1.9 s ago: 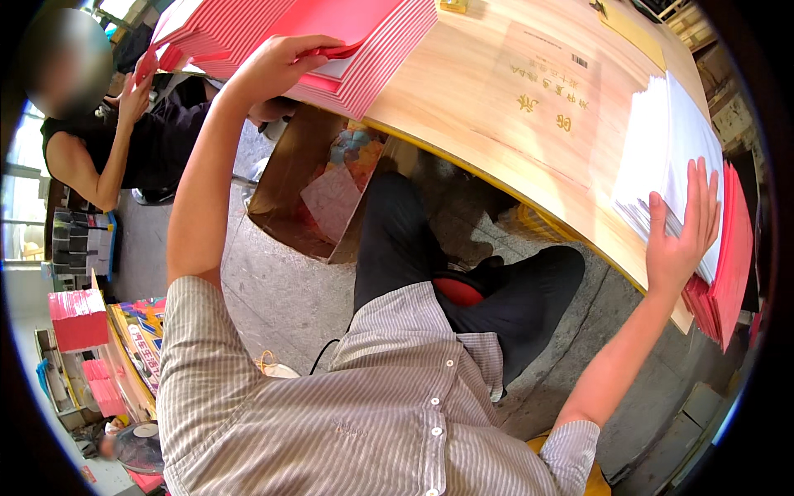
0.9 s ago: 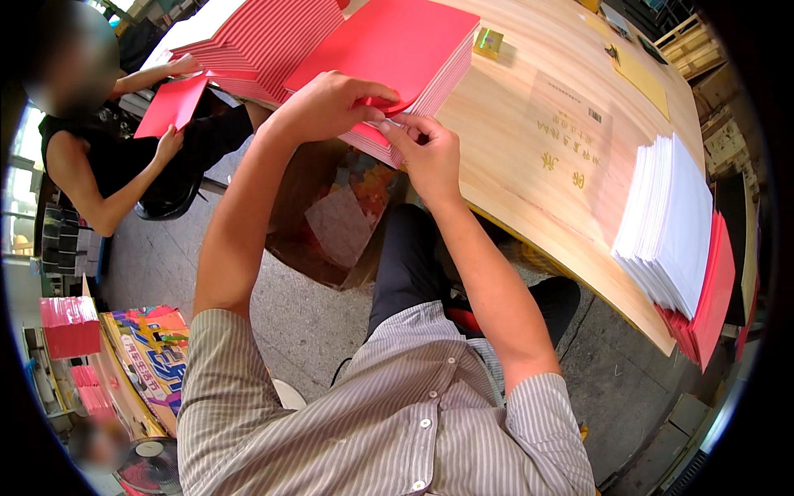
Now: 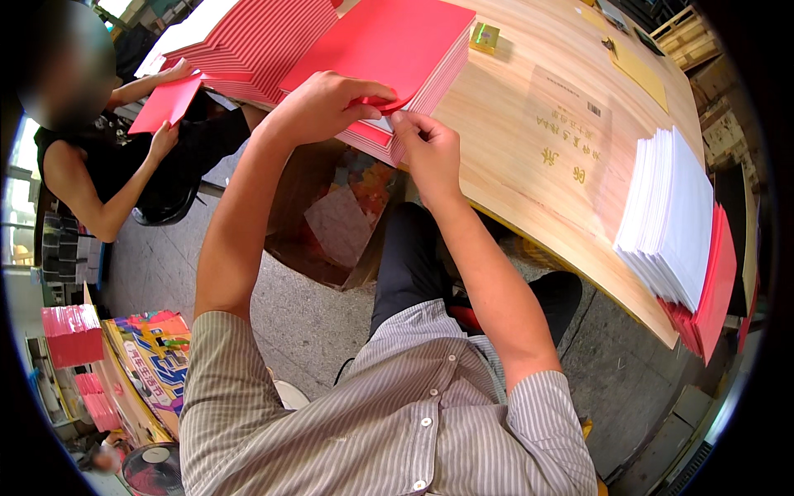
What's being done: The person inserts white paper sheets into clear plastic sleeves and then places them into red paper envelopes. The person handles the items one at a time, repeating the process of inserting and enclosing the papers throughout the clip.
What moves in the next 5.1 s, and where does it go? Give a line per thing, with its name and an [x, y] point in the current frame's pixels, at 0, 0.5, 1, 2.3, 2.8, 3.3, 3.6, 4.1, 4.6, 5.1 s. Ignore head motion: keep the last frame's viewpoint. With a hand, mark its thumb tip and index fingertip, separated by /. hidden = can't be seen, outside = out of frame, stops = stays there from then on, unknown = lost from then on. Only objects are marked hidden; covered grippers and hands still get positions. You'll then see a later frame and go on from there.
bunch of red paper sheets: [382, 45] [383, 46] [384, 46] [385, 41] [383, 41] [385, 41] [386, 41] [389, 41] outside [551, 170]
left hand: [375, 111]/[388, 94] [374, 109]/[388, 91] [368, 102]/[384, 81] [365, 111]/[382, 95] [364, 107]/[381, 92] [365, 107]/[370, 92] [377, 120]/[383, 74] [370, 99]/[376, 82] outside [458, 88]/[462, 84]
right hand: [394, 116]/[390, 124] [392, 117]/[388, 122] [391, 121]/[389, 122] [391, 120]/[388, 119] [389, 124]/[390, 123] [391, 116]/[388, 104] [394, 119]/[384, 102] [412, 143]/[404, 121] [569, 170]/[592, 143] [602, 220]/[598, 206]

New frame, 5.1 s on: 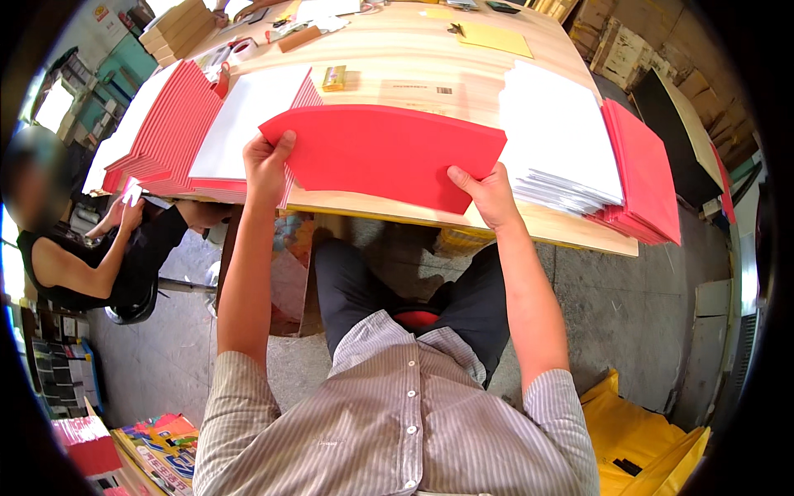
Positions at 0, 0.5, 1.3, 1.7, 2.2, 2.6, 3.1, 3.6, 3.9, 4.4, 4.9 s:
bunch of red paper sheets: [382, 154] [394, 172] [396, 188] [440, 273] [477, 298] [472, 299] [469, 299] [470, 303] [463, 307] [478, 298] [481, 294]
clear plastic sleeve with gold lettering: [417, 97] [417, 97] [417, 97] [417, 97] [428, 127] [420, 129] [427, 149] [425, 160] [426, 163] [420, 177] [420, 180]
left hand: [290, 129]/[295, 126] [317, 156]/[319, 145] [330, 182]/[332, 166] [379, 238]/[380, 217] [414, 170]/[412, 158] [399, 180]/[403, 174] [410, 203]/[409, 190] [407, 216]/[414, 205] [400, 211]/[408, 206] [413, 235]/[420, 229] [405, 244]/[417, 236]
right hand: [449, 170]/[445, 161] [450, 187]/[450, 166] [459, 220]/[457, 205] [485, 311]/[488, 296] [521, 340]/[526, 321] [516, 340]/[520, 323] [515, 339]/[519, 322] [516, 341]/[518, 326] [511, 343]/[514, 327] [523, 340]/[524, 324] [518, 339]/[522, 325]

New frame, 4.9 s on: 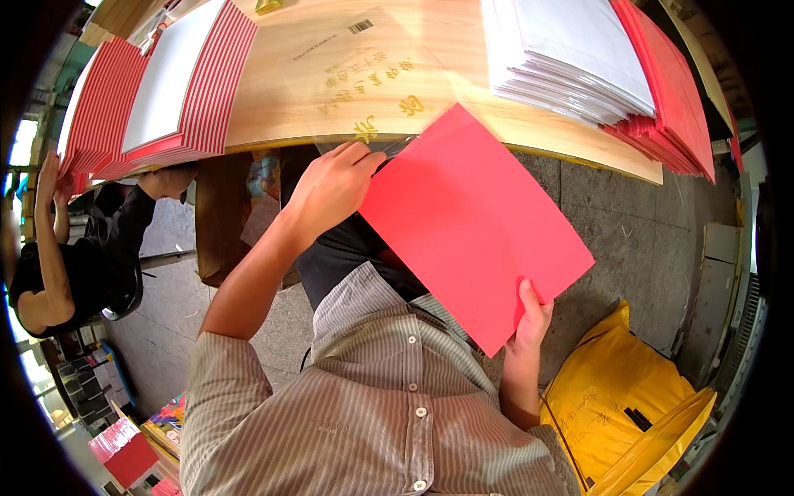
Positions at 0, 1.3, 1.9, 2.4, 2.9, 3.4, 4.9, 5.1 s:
bunch of red paper sheets: [475, 224] [490, 233] [493, 223] [494, 227] [493, 223] [497, 225] [487, 217] [493, 215]
clear plastic sleeve with gold lettering: [370, 84] [395, 82] [396, 76] [395, 79] [394, 75] [399, 76] [392, 75] [388, 73]
left hand: [366, 171]/[380, 158] [373, 182]/[387, 166] [437, 150]/[433, 131] [406, 152]/[413, 143] [395, 162]/[406, 151] [385, 168]/[406, 151] [388, 185]/[383, 161] [387, 181]/[388, 159]
right hand: [524, 283]/[528, 264] [531, 296]/[534, 277] [533, 288]/[539, 269] [536, 291]/[539, 272] [536, 285]/[537, 266] [536, 288]/[536, 269] [535, 276]/[538, 256] [540, 274]/[542, 255]

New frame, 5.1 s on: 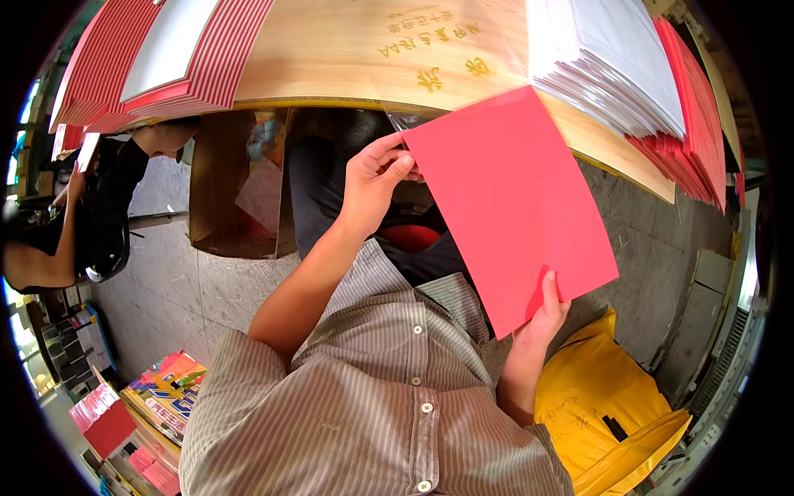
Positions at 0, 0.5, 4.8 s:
bunch of red paper sheets: [512, 206] [511, 206] [464, 166]
right hand: [553, 272]/[555, 254] [553, 273]/[554, 252] [503, 235]/[502, 219]

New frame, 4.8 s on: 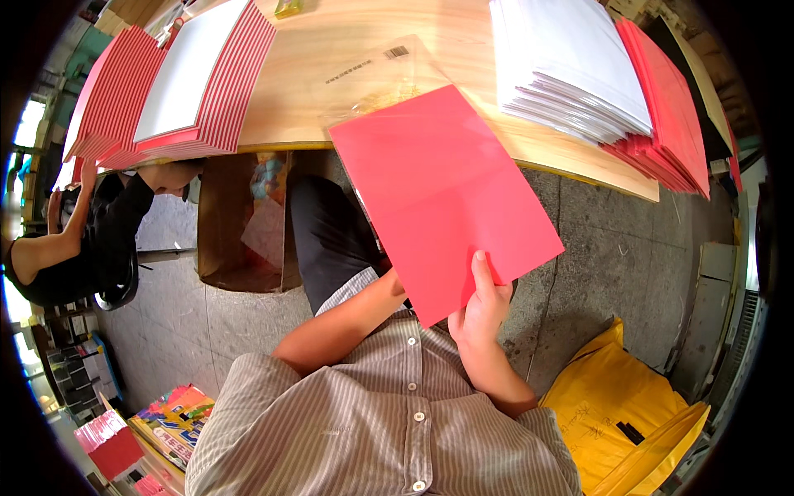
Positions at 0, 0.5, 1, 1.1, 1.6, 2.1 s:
bunch of red paper sheets: [442, 195] [429, 194] [415, 149] [412, 148] [412, 146] [409, 120]
right hand: [482, 253]/[481, 239] [476, 269]/[467, 261] [451, 217]/[441, 211] [450, 215]/[441, 209] [450, 216]/[442, 207] [443, 185]/[435, 173]

